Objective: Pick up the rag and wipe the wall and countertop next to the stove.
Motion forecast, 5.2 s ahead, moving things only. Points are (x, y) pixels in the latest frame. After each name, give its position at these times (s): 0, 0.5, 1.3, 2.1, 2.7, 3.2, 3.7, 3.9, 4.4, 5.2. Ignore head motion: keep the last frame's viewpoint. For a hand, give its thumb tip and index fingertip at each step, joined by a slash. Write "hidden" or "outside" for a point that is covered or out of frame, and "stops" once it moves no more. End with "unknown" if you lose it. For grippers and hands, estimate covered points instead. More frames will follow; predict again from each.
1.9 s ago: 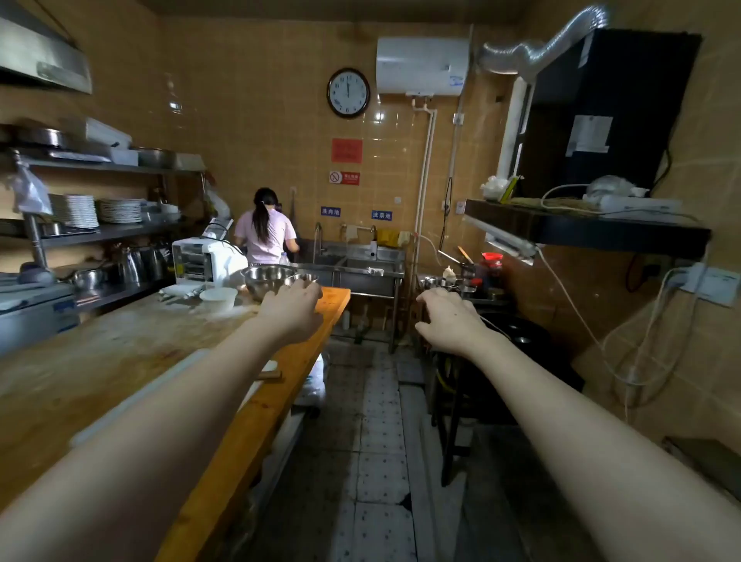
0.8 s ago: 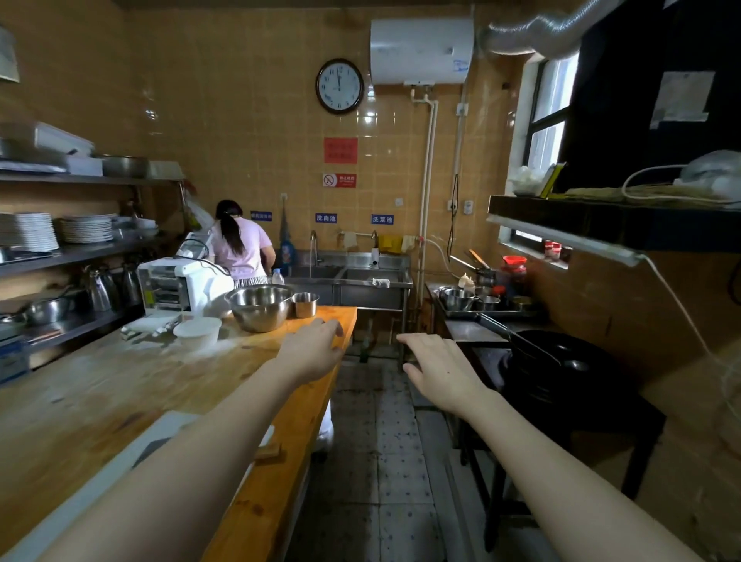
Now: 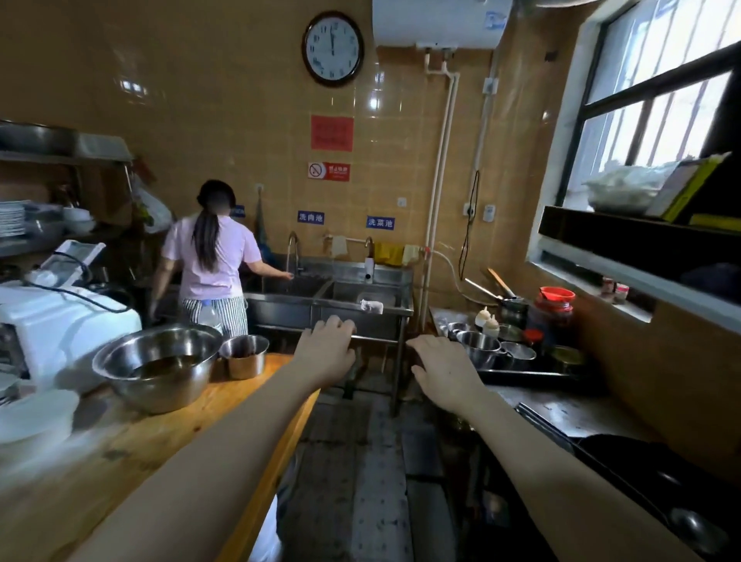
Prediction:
grey rag: (372, 306) (372, 306) (372, 306) (372, 306) (372, 306) (370, 304) (376, 300) (384, 295) (410, 290) (469, 311)
left hand: (352, 347)/(354, 331) (334, 298)/(337, 292) (369, 280)/(369, 276) (357, 278)/(357, 277) (355, 293)/(356, 293) (355, 292)/(356, 293) (362, 288)/(364, 289) (369, 286)/(372, 288) (397, 283)/(400, 284) (457, 299)/(463, 299)
right hand: (414, 365)/(407, 339) (402, 308)/(401, 295) (405, 285)/(403, 278) (384, 287)/(383, 283) (374, 301)/(372, 298) (371, 307)/(369, 304) (381, 299)/(378, 298) (389, 293)/(388, 292) (414, 288)/(416, 286) (469, 310)/(475, 307)

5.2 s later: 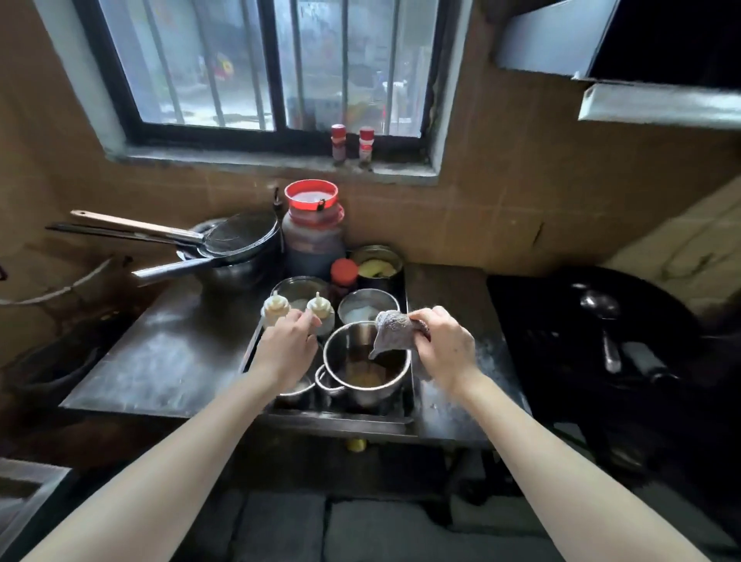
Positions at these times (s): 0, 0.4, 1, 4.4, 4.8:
grey rag: (394, 331) (480, 334) (538, 269) (524, 139) (542, 165)
left hand: (311, 335)/(316, 322) (401, 308)/(405, 297) (466, 249)/(466, 239) (520, 229)/(514, 217) (533, 231)/(525, 221)
right hand: (417, 332)/(410, 315) (508, 339)/(500, 325) (563, 265)/(560, 258) (536, 150)/(516, 145) (553, 185)/(532, 182)

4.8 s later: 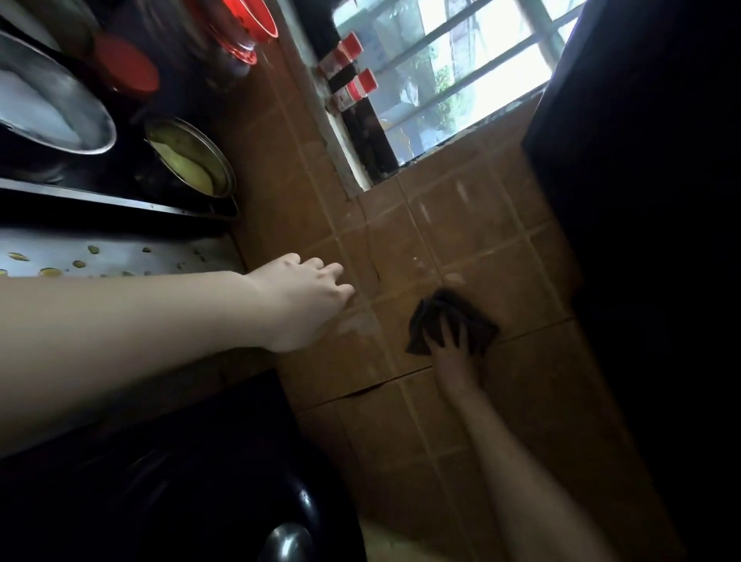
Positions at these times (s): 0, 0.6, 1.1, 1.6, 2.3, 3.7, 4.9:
grey rag: (450, 322) (456, 358) (471, 346) (497, 415) (538, 446) (505, 524) (443, 378)
left hand: (334, 306)/(347, 288) (343, 348)/(357, 321) (336, 343)/(345, 327) (358, 381)/(367, 360) (432, 501)/(439, 460) (397, 529)/(401, 498) (348, 412)/(357, 383)
right hand: (434, 353)/(422, 326) (440, 387)/(430, 357) (455, 379)/(447, 348) (479, 444)/(480, 402) (519, 515)/(526, 463) outside/(497, 549) (436, 404)/(425, 373)

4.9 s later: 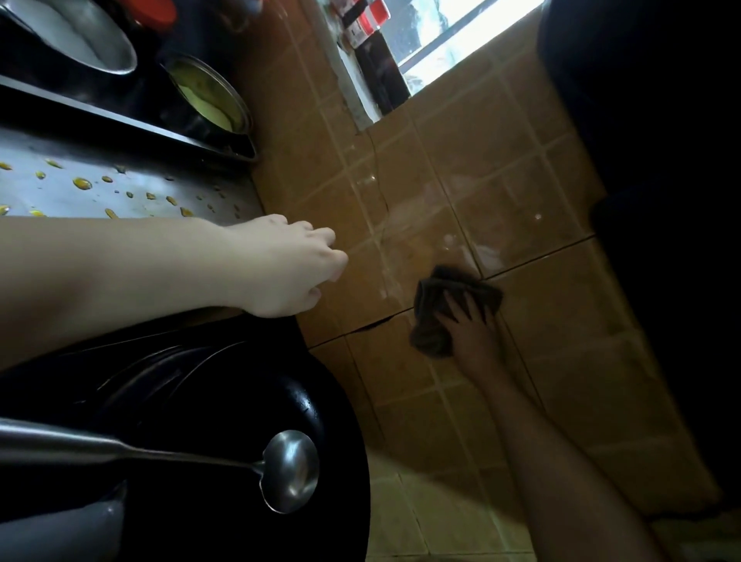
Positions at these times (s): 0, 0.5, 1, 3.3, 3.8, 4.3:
grey rag: (452, 308) (458, 380) (408, 279) hidden hidden (488, 309)
left hand: (332, 287)/(344, 268) (347, 324)/(358, 304) (292, 258)/(297, 247) unknown
right hand: (443, 334)/(432, 304) (457, 397)/(438, 369) (403, 301)/(390, 275) unknown

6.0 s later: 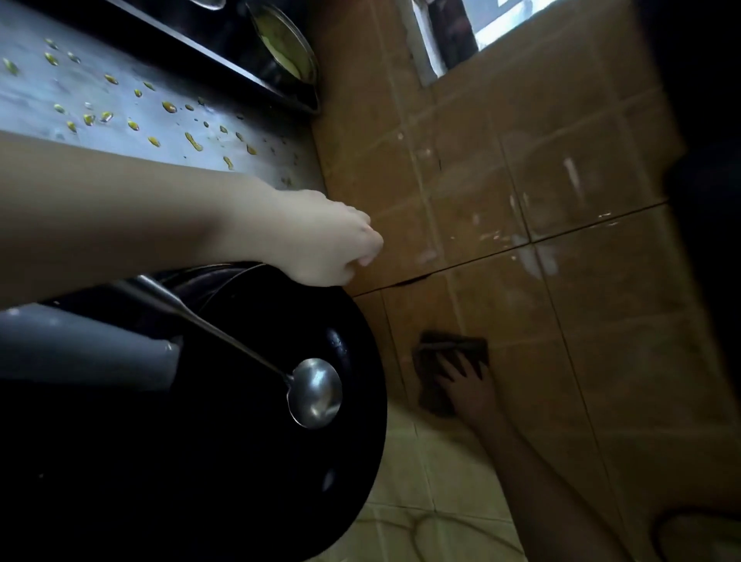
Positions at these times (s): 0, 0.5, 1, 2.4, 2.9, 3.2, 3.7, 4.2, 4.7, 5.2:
grey rag: hidden hidden (488, 304) (414, 348) (437, 336) (454, 327) (490, 309) (428, 201) outside outside

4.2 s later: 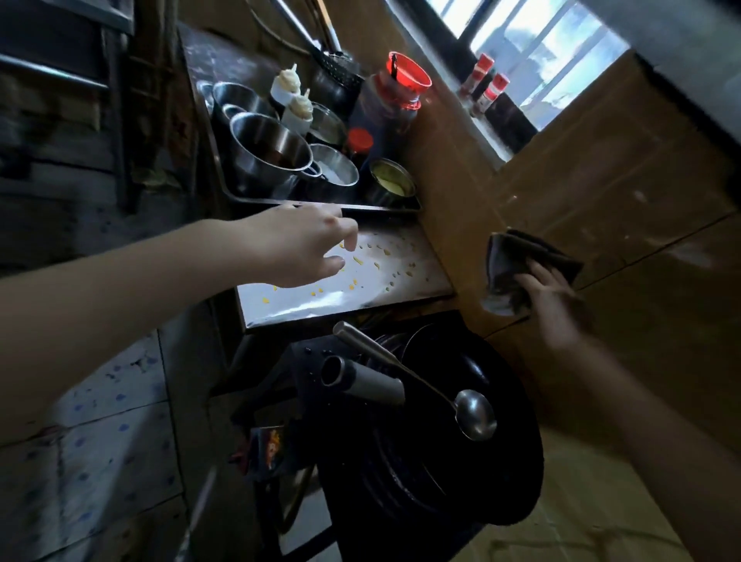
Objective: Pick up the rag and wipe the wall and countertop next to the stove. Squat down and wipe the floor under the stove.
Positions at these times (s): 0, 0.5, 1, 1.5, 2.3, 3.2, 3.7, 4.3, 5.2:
grey rag: (523, 269) (383, 251) (242, 320) (292, 341) (318, 342) (312, 363) (309, 375) (342, 488) outside
left hand: (347, 258)/(353, 244) (296, 212)/(307, 200) (170, 227)/(184, 214) (121, 285)/(139, 271) (123, 273)/(141, 265) (197, 338)/(211, 329) (202, 365)/(216, 353) (235, 476)/(259, 436) outside/(296, 541)
right hand: (527, 298)/(515, 276) (400, 281)/(386, 252) (266, 344)/(248, 312) (302, 362)/(297, 340) (316, 356)/(327, 335) unknown

